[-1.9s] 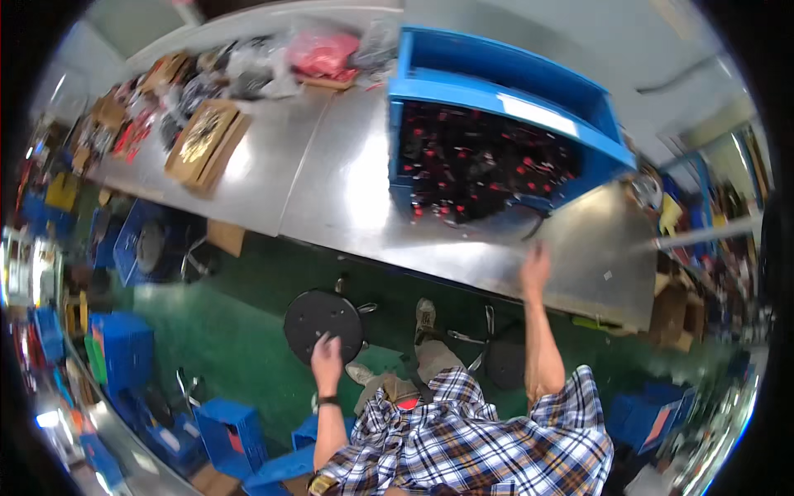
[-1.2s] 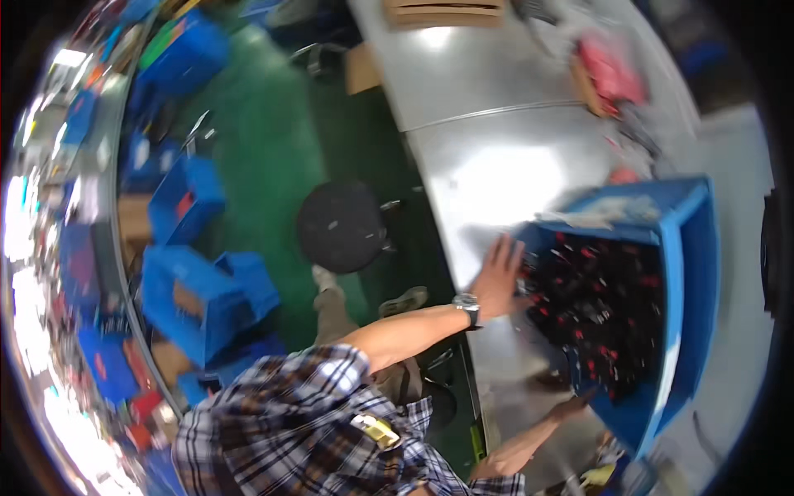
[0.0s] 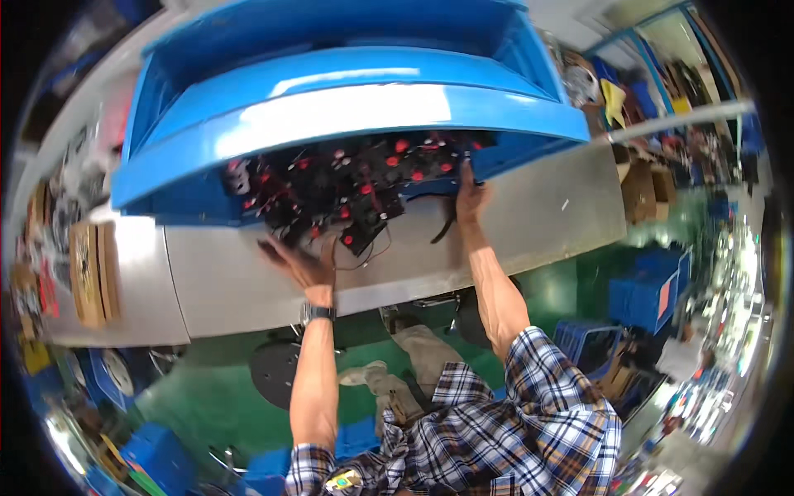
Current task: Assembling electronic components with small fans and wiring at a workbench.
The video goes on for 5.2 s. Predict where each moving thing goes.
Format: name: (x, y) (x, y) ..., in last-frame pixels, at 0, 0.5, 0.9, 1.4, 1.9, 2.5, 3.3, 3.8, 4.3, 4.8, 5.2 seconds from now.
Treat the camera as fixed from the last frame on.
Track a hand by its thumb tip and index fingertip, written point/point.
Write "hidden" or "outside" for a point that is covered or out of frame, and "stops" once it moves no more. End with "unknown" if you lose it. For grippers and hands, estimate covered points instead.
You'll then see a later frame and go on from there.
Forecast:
blue plastic crate of components: (347, 118) (373, 140) (329, 141) (324, 143) (341, 132) (338, 109) (326, 120) stops
left hand: (327, 244)/(258, 240) (332, 247)/(281, 254) (331, 217)/(284, 225) (334, 235)/(277, 231) (312, 254)/(260, 250) (213, 161)/(205, 162) (237, 281)/(212, 270) (346, 424)/(341, 422) (307, 403)/(304, 399) (175, 369)/(173, 365) (148, 315)/(146, 309)
right hand: (458, 172)/(454, 169) (436, 246)/(442, 237) (461, 210)/(465, 206) (446, 205)/(467, 191) (341, 267)/(354, 229) (340, 280)/(356, 230) (344, 268)/(361, 225) (334, 260)/(348, 217) (271, 259)/(286, 217) (296, 279)/(309, 258) (301, 278)/(319, 263)

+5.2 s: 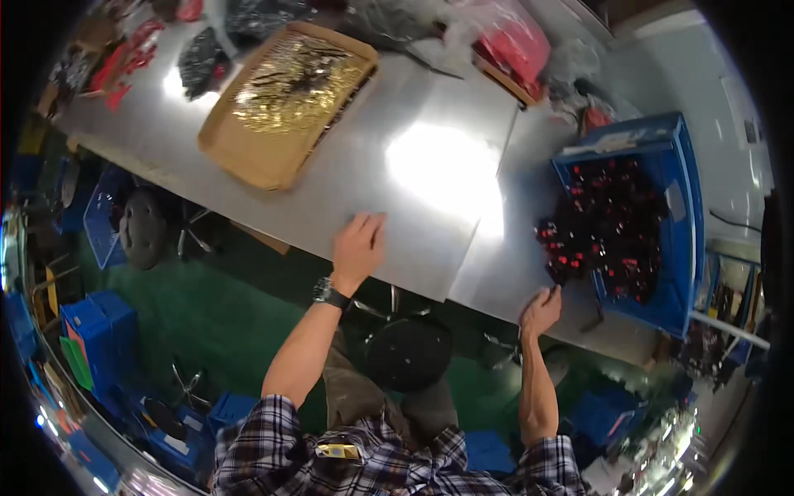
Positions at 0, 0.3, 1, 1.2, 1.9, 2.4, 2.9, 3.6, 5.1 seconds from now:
cardboard tray of gold terminals: (289, 103) (289, 103) (289, 103) (289, 103) (289, 103) (289, 103) (289, 103) (273, 77) (442, 200)
left hand: (379, 218)/(381, 209) (364, 213)/(370, 205) (361, 209)/(366, 200) (364, 212)/(367, 204) (357, 190)/(349, 178) (353, 173)/(346, 162) (352, 183)/(347, 176) (230, 133)/(231, 128) (373, 232)/(364, 215)
right hand: (544, 285)/(558, 282) (539, 282)/(552, 279) (539, 282)/(552, 277) (543, 287)/(557, 280) (535, 271)/(546, 262) (536, 267)/(546, 259) (533, 267)/(543, 259) (531, 280)/(541, 274) (525, 287)/(538, 275)

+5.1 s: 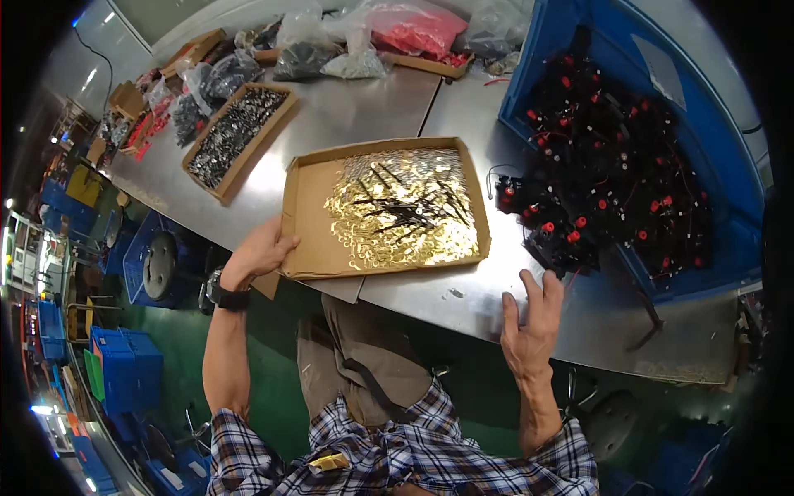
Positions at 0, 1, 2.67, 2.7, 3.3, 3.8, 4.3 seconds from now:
cardboard tray of gold terminals: (385, 208) (397, 222) stops
handful of short black wires: hidden hidden hidden hidden (213, 153) (219, 142) (193, 115)
left hand: (299, 241)/(297, 230) (378, 259)/(391, 215) (234, 157)/(208, 149) (237, 153)/(208, 149) (244, 147)/(218, 151) (245, 132)/(223, 132) (207, 105)/(194, 104)
right hand: (509, 297)/(524, 273) (404, 279)/(396, 230) (409, 275)/(396, 232) (409, 274)/(396, 231) (418, 282)/(405, 240) (405, 262)/(398, 227) (396, 267)/(390, 231)

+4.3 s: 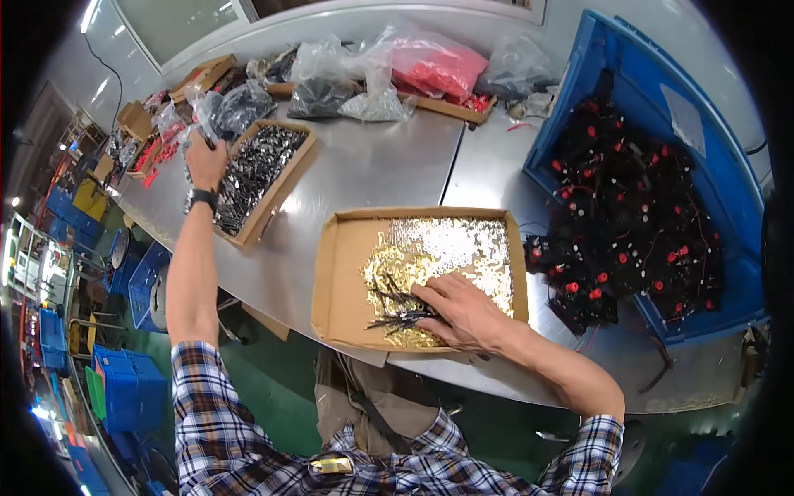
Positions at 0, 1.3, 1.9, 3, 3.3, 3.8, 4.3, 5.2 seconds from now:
handful of short black wires: (202, 151) (348, 295) (355, 296) stops
black fan module with red terminal: (538, 253) (538, 253) (538, 253) (546, 244) (548, 245) (607, 183) (399, 341) (384, 347)
left hand: (217, 138)/(202, 136) (356, 269)/(351, 246) (354, 297)/(320, 247) (373, 313)/(358, 247) (379, 314)/(361, 250) (358, 285)/(339, 255) (413, 356)/(421, 331) (400, 348)/(386, 303)
right hand: (421, 326)/(415, 289) (421, 321)/(417, 285) (423, 320)/(418, 282) (540, 257)/(546, 224) (537, 262)/(544, 234) (589, 186)/(606, 160) (460, 306)/(453, 273) (457, 289)/(450, 283)

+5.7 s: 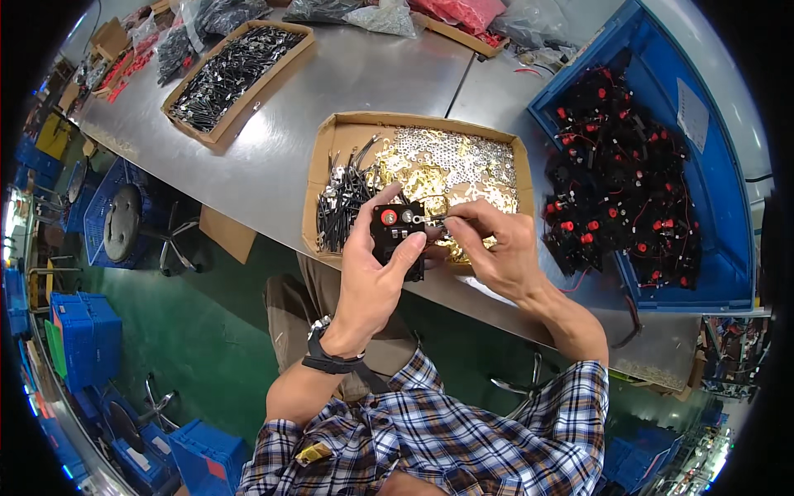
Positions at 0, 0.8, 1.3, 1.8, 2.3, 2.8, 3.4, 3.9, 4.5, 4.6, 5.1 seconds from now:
black fan module with red terminal: (399, 234) (401, 241) (272, 220) (274, 171) (261, 170) stops
short black wire with ring terminal: (433, 221) (426, 230) (288, 212) (289, 161) (276, 162) (283, 155) (280, 153) (275, 155) stops
clear bag of silver nuts: (382, 19) (382, 19) (382, 19) (387, 15) (374, 16) (391, 31) (397, 35) (394, 39) (375, 52) (371, 51) (382, 47)
left hand: (422, 231)/(403, 190) (424, 238)/(405, 201) (289, 219)/(283, 185) (290, 166)/(284, 144) (279, 166)/(271, 144) (285, 160)/(277, 138) (282, 159)/(275, 136) (277, 158)/(269, 136) stops
right hand: (451, 226)/(450, 216) (443, 244)/(439, 239) (473, 193)/(466, 177) (401, 1)/outside (397, 5)/outside (436, 12)/(439, 10) (449, 56)/(440, 41) (461, 22)/(458, 14) (402, 78)/(385, 71) (392, 74)/(377, 70) (410, 53)/(410, 52)

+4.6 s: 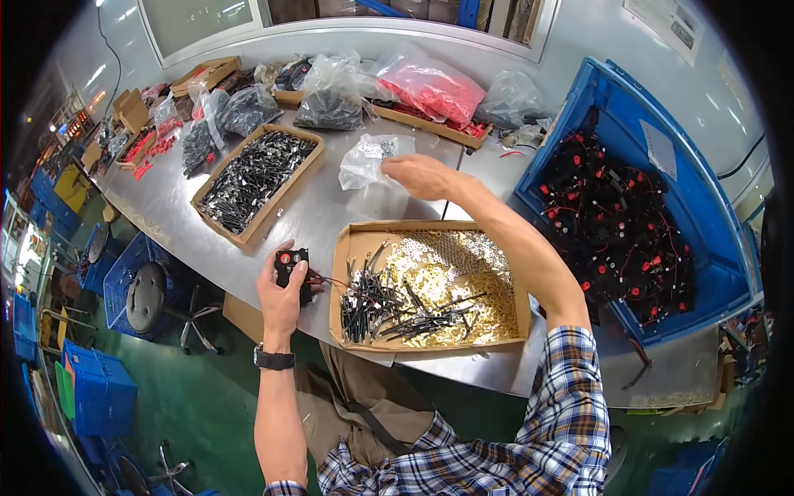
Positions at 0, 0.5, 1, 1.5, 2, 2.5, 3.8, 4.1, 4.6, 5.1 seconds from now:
black fan module with red terminal: (292, 270) (292, 270) (295, 274) (293, 269) (286, 273) (286, 270) (292, 267) (277, 275) (369, 320) (369, 316)
short black wire with ring terminal: (299, 259) (299, 259) (303, 262) (299, 258) (292, 262) (291, 259) (299, 255) (278, 258) (383, 320) (383, 313)
clear bag of silver nuts: (375, 162) (383, 153) (400, 139) stops
left hand: (303, 263)/(295, 243) (302, 263)/(295, 243) (306, 266)/(297, 247) (302, 258)/(295, 239) (294, 264)/(287, 245) (294, 261)/(287, 242) (302, 259)/(295, 241) (282, 262)/(281, 247) (389, 332)/(388, 306) (386, 319)/(381, 301)
right hand: (395, 180)/(381, 176) (408, 154)/(408, 153) (408, 119)/(414, 114) (404, 117)/(403, 117) (410, 119)/(412, 116) (460, 73)/(452, 80) (363, 247)/(370, 241) (373, 230)/(373, 226) (374, 249)/(372, 242) (382, 247)/(381, 244)

